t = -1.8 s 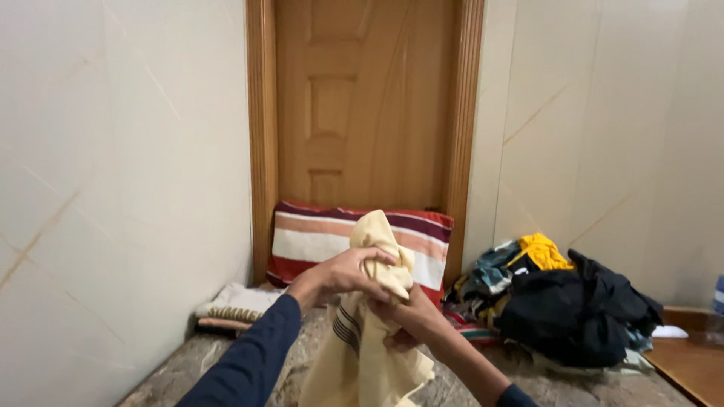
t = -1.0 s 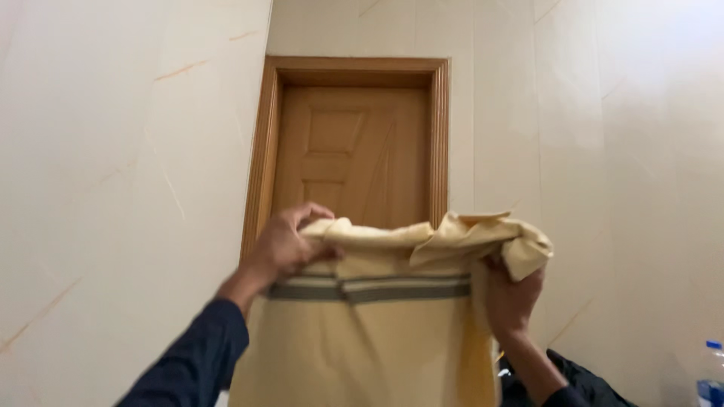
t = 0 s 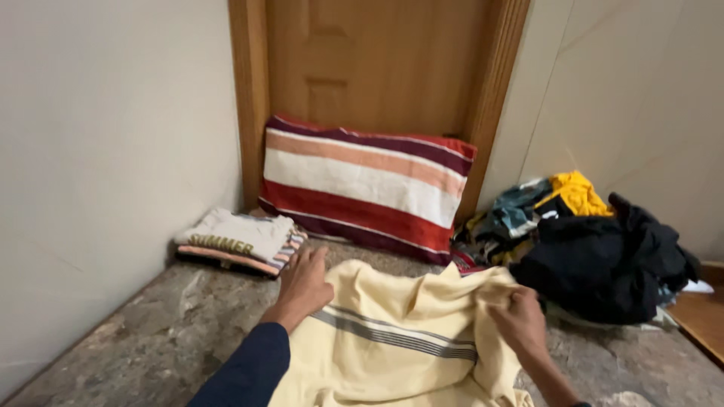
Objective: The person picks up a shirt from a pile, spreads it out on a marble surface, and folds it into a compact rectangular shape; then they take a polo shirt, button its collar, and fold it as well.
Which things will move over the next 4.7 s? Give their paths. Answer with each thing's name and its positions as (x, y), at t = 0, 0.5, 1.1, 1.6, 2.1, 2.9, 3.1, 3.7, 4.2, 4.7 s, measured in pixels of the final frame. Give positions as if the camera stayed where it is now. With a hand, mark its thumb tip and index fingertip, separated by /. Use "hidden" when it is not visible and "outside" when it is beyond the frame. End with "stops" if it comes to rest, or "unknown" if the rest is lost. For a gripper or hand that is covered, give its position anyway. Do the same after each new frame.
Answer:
pale yellow polo shirt with dark stripes: (396, 345) (387, 355) outside outside outside outside (401, 393) (417, 349) (412, 376) (403, 351)
left hand: (325, 287)/(329, 247) (342, 315)/(328, 283) (316, 375)/(313, 362) (375, 348)/(366, 350) (410, 382)/(417, 342) (286, 337)/(285, 342) (295, 344)/(282, 355) (321, 251)/(318, 245) (361, 295)/(357, 289) (375, 290)/(379, 282)
right hand: (492, 303)/(512, 290) (420, 320)/(433, 307) (433, 392)/(439, 368) (448, 374)/(457, 352) (448, 367)/(466, 346) (481, 370)/(500, 346) (510, 373)/(525, 376) (598, 312)/(608, 321) (468, 312)/(467, 310) (438, 319)/(443, 308)

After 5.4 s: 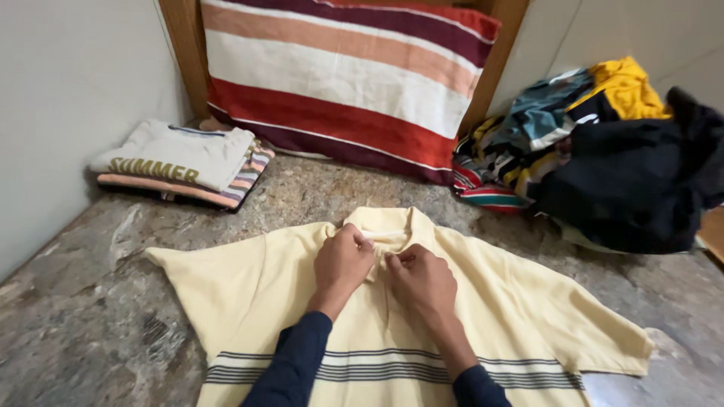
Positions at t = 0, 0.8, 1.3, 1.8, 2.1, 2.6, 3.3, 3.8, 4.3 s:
pale yellow polo shirt with dark stripes: (385, 333) (387, 351) (391, 358) (386, 358) (391, 356) stops
left hand: (369, 239)/(361, 242) (385, 251)/(382, 253) (385, 260)/(384, 254) (384, 254)/(382, 252) (385, 262)/(384, 256) (390, 257)/(388, 253) (391, 253)/(390, 249) (384, 255)/(380, 247) (385, 252)/(382, 241)

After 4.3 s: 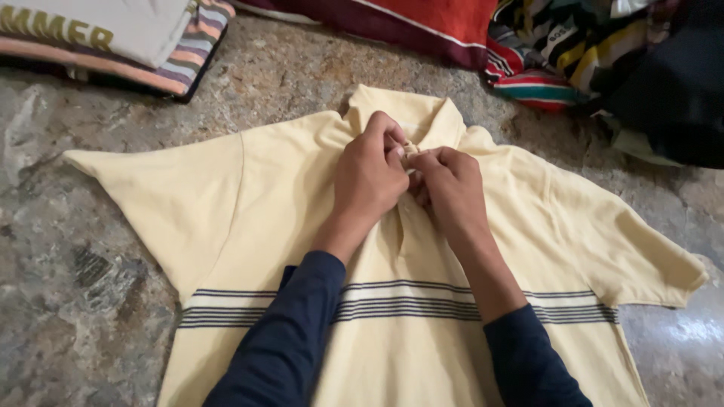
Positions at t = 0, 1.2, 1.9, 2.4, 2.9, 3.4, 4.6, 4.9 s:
pale yellow polo shirt with dark stripes: (398, 280) (411, 302) (407, 361) (424, 333) (435, 334) (403, 305) (423, 320) (407, 327)
left hand: (396, 150)/(394, 135) (372, 261)/(333, 189) (370, 287)/(369, 267) (357, 277)/(353, 221) (372, 225)/(369, 180) (518, 266)/(504, 208) (283, 255)/(261, 204) (329, 220)/(308, 196)
right hand: (419, 156)/(413, 167) (454, 258)/(488, 218) (441, 286)/(442, 246) (609, 285)/(611, 245) (613, 259)/(625, 231) (618, 257)/(631, 235) (611, 264)/(638, 234) (583, 239)/(612, 215)

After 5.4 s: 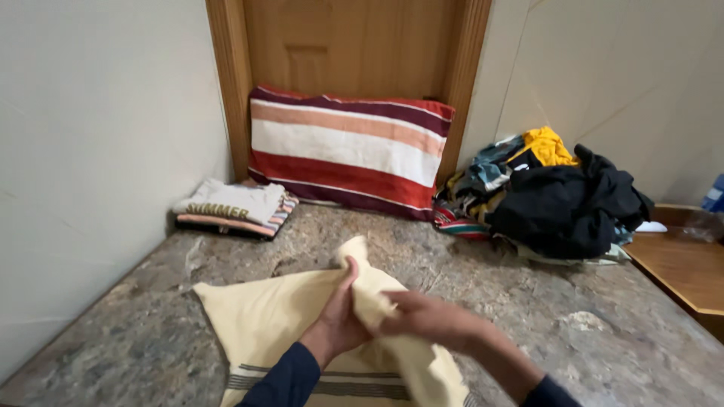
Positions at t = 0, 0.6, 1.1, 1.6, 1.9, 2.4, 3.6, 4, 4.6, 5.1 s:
pale yellow polo shirt with dark stripes: (351, 345) (333, 265) (310, 235) (352, 167) (383, 135) (410, 73) (378, 289) (370, 316) outside (396, 328)
left hand: (353, 261)/(397, 284) (379, 193)/(386, 202) (348, 151)/(356, 154) (187, 131)/(196, 116) (175, 21)/(186, 33) outside (283, 206)/(279, 197) (306, 262)/(303, 251) (291, 345)/(298, 320) (287, 258)/(289, 252)
right hand: (383, 328)/(386, 296) (394, 315)/(397, 300) (396, 256)/(396, 250) (532, 111)/(527, 86) (590, 52)/(592, 13) outside (491, 241)/(492, 221) (457, 284)/(461, 271) (479, 355)/(487, 328) (554, 311)/(550, 288)

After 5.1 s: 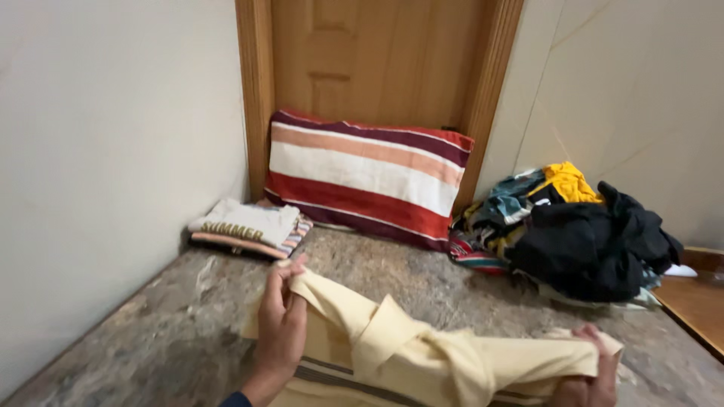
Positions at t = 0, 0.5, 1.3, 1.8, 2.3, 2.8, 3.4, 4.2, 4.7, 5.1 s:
pale yellow polo shirt with dark stripes: (419, 367) (394, 330) (382, 383) (383, 391) (392, 383) (393, 373) (386, 399) outside outside outside
left hand: (309, 288)/(311, 280) (332, 306)/(323, 287) (334, 354)/(322, 325) (304, 358)/(296, 326) (282, 341)/(266, 315) (379, 359)/(369, 329) (305, 334)/(293, 308) (401, 360)/(384, 324) (329, 353)/(318, 323) (327, 353)/(316, 324)
right hand: (588, 359)/(582, 333) (456, 313)/(471, 298) (418, 360)/(432, 337) (416, 370)/(429, 346) (538, 380)/(556, 362) (486, 347)/(501, 327) (469, 348)/(481, 327) (424, 359)/(439, 332) (494, 368)/(503, 345) (497, 372)/(511, 350)

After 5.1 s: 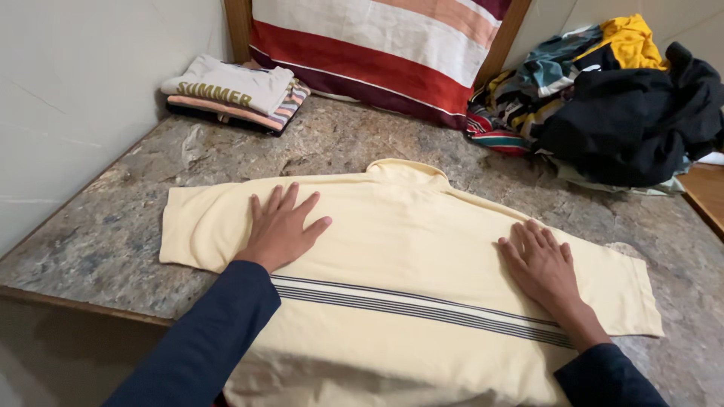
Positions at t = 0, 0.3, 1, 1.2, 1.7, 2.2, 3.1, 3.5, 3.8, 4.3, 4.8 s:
pale yellow polo shirt with dark stripes: (407, 288) (413, 270) (427, 186) (425, 179) (428, 180) (424, 184) (415, 209) (425, 207) (424, 197) (426, 202) (434, 208)
left hand: (327, 222)/(315, 194) (339, 202)/(328, 177) (366, 149)/(355, 130) (368, 142)/(356, 125) (371, 124)/(362, 107) (372, 116)/(365, 100) (311, 193)/(298, 168) (352, 182)/(339, 154) (358, 164)/(346, 140) (360, 167)/(347, 143) (324, 234)/(326, 191)
right hand: (504, 244)/(520, 224) (505, 223)/(521, 205) (501, 182)/(515, 165) (500, 174)/(512, 159) (495, 154)/(501, 144) (495, 150)/(506, 149) (525, 232)/(540, 230) (517, 209)/(537, 195) (502, 179)/(519, 168) (501, 183)/(519, 167) (327, 223)/(339, 205)

